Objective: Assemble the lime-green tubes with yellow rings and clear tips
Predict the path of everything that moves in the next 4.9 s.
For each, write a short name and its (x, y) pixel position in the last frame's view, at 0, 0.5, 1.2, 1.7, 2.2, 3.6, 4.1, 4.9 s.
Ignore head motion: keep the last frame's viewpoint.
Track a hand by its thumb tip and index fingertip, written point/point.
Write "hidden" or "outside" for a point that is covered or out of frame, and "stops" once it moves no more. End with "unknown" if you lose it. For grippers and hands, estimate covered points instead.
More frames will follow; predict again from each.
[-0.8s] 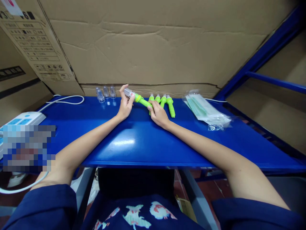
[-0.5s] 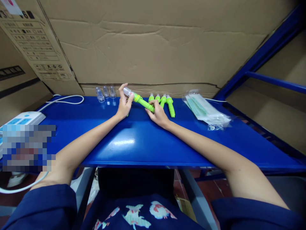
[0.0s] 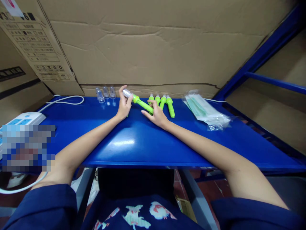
left hand: (133, 96)/(127, 86) (133, 95)/(127, 85) (135, 95)/(130, 86) (136, 95)/(119, 82) (136, 94)/(132, 91) (128, 94)/(130, 97) (131, 103)/(132, 99) (132, 99)/(133, 98)
right hand: (143, 110)/(145, 103) (146, 107)/(144, 106) (144, 109)/(144, 112) (142, 109)/(147, 103) (146, 107)/(147, 112) unknown

